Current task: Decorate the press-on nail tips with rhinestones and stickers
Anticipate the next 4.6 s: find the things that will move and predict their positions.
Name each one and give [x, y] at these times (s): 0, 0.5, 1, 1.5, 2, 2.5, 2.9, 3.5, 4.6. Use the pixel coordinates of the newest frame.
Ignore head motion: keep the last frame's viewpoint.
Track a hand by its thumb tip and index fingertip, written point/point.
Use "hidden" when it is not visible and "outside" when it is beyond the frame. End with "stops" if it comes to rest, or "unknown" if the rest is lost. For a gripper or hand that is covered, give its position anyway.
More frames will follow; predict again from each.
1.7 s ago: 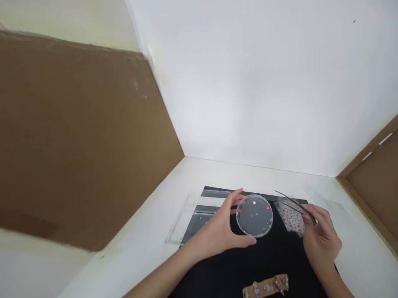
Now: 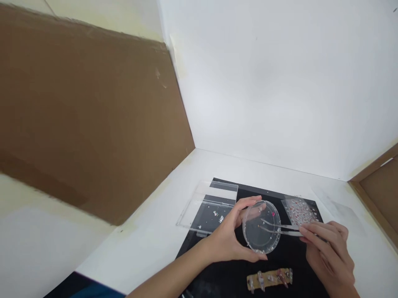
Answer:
left hand: [262, 267]/[258, 203] [263, 270]/[258, 203] [264, 272]/[258, 202] [263, 272]/[257, 202] [263, 273]/[257, 202] [264, 278]/[259, 204] [265, 280]/[258, 204] [266, 281]/[257, 204] [266, 284]/[257, 203]
right hand: [305, 225]/[296, 227] [305, 226]/[297, 227] [307, 228]/[298, 235] [308, 229]/[299, 237] [306, 227]/[298, 235] [307, 226]/[298, 232] [305, 225]/[299, 237] stops

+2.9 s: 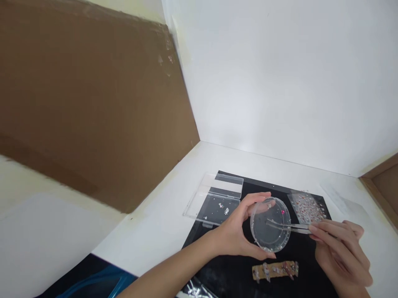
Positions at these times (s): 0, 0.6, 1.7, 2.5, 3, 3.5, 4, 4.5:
round clear rhinestone dish: [271, 224] [270, 223] [270, 223] [266, 218] [267, 219] [268, 220] [267, 219] [265, 218]
left hand: [271, 272]/[266, 199] [272, 274]/[265, 198] [272, 276]/[265, 197] [274, 260]/[261, 197] [270, 265]/[261, 194] [269, 265]/[263, 196] [269, 264]/[261, 196] [268, 257]/[259, 195]
right hand: [314, 221]/[308, 233] [315, 223]/[307, 233] [317, 225]/[307, 233] [315, 226]/[303, 231] [315, 224]/[304, 232] [316, 223]/[305, 232] [320, 224]/[305, 231] [320, 227]/[306, 234]

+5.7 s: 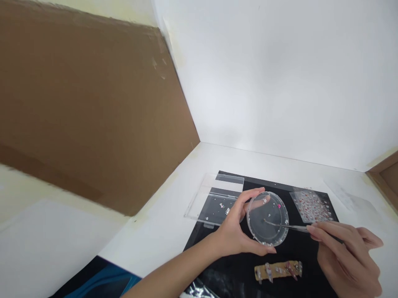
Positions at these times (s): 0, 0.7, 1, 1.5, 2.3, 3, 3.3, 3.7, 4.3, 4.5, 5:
round clear rhinestone dish: [268, 219] [268, 220] [266, 221] [267, 222] [267, 221] [266, 220] [266, 221] [265, 220] [263, 215] [262, 214] [261, 212]
curved metal tweezers: [303, 228] [305, 228] [306, 231] [305, 229] [301, 229] [301, 228] [301, 228] [299, 227] [297, 226] [295, 226] [292, 223]
left hand: [272, 269]/[260, 193] [275, 268]/[261, 195] [275, 261]/[259, 204] [274, 257]/[261, 206] [271, 256]/[261, 207] [272, 256]/[261, 207] [273, 256]/[262, 207] [272, 254]/[260, 205] [272, 248]/[259, 201] [271, 245]/[259, 201] [270, 235]/[260, 203]
right hand: [325, 226]/[310, 232] [322, 224]/[310, 231] [323, 227]/[311, 234] [321, 224]/[309, 232] [319, 225]/[304, 220] [318, 225]/[299, 219] [318, 224]/[299, 218] [317, 224]/[297, 218] [316, 230]/[297, 219] [316, 229]/[298, 217] [307, 225]/[290, 221]

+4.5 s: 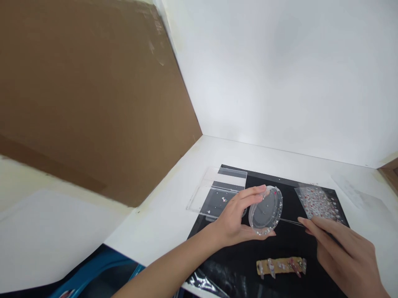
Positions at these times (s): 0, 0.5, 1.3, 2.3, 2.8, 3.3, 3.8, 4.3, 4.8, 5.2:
round clear rhinestone dish: [266, 210] [265, 208] [266, 204] [271, 211] [271, 212] [266, 201] [267, 208] [266, 204] stops
curved metal tweezers: [301, 223] [297, 220] [308, 218] [314, 210] [314, 210] [315, 208] [310, 217] [307, 218] [307, 213] [304, 212]
left hand: [275, 242]/[263, 197] [273, 232]/[265, 198] [276, 244]/[259, 184] [275, 262]/[261, 185] [275, 262]/[261, 187] [272, 235]/[257, 179] [270, 235]/[265, 190] [268, 231]/[261, 185] [257, 192]/[264, 181] [254, 185]/[264, 184]
right hand: [323, 228]/[305, 215] [314, 223]/[296, 218] [323, 222]/[309, 209] [332, 215]/[318, 201] [331, 216]/[316, 201] [321, 209]/[307, 204] [312, 207]/[294, 204] [311, 212]/[290, 208] [313, 208]/[295, 204] [309, 207]/[294, 203]

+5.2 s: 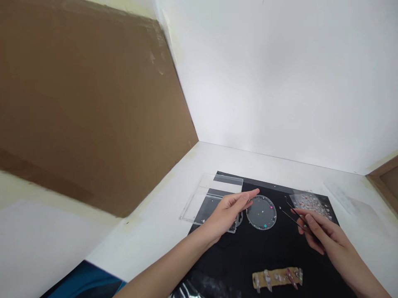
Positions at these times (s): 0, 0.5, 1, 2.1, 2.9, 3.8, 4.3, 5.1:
curved metal tweezers: [300, 219] [298, 220] [298, 221] [301, 245] [344, 276] [330, 278] [302, 259] [299, 272]
left hand: [250, 193]/[259, 191] [257, 207]/[260, 199] [252, 204]/[261, 199] [249, 204]/[259, 193] [256, 215]/[264, 199] [263, 220]/[264, 209] [258, 216]/[267, 207] [258, 216]/[267, 210]
right hand: [304, 214]/[289, 210] [303, 214]/[287, 214] [302, 214]/[286, 214] [313, 243]/[299, 231] [349, 275]/[337, 271] [333, 270]/[325, 268] [305, 255]/[300, 255] [302, 254]/[299, 262]

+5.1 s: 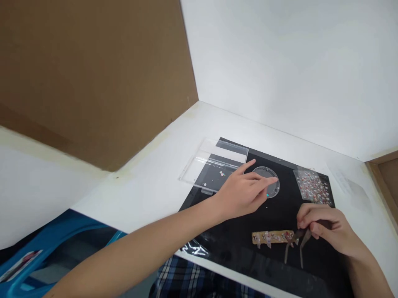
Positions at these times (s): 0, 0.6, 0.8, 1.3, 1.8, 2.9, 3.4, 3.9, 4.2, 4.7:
curved metal tweezers: [301, 238] [342, 205] [312, 213] [290, 223] [285, 225] [312, 186] [338, 168] [331, 171] [334, 173] [317, 172]
left hand: [264, 187]/[276, 182] [264, 186]/[276, 181] [263, 185]/[276, 181] [263, 185]/[274, 180] [263, 187]/[275, 181] [254, 173]/[272, 159] [250, 168]/[269, 159] [241, 165]/[263, 165] [218, 137]/[232, 131] [199, 118]/[202, 115]
right hand: [308, 224]/[299, 229] [331, 204]/[319, 214] [319, 207]/[306, 216] [295, 217]/[290, 224] [291, 219]/[286, 225] [315, 194]/[309, 179] [316, 191]/[315, 191] [324, 183]/[311, 180] [327, 182]/[319, 170] [311, 185]/[323, 169]

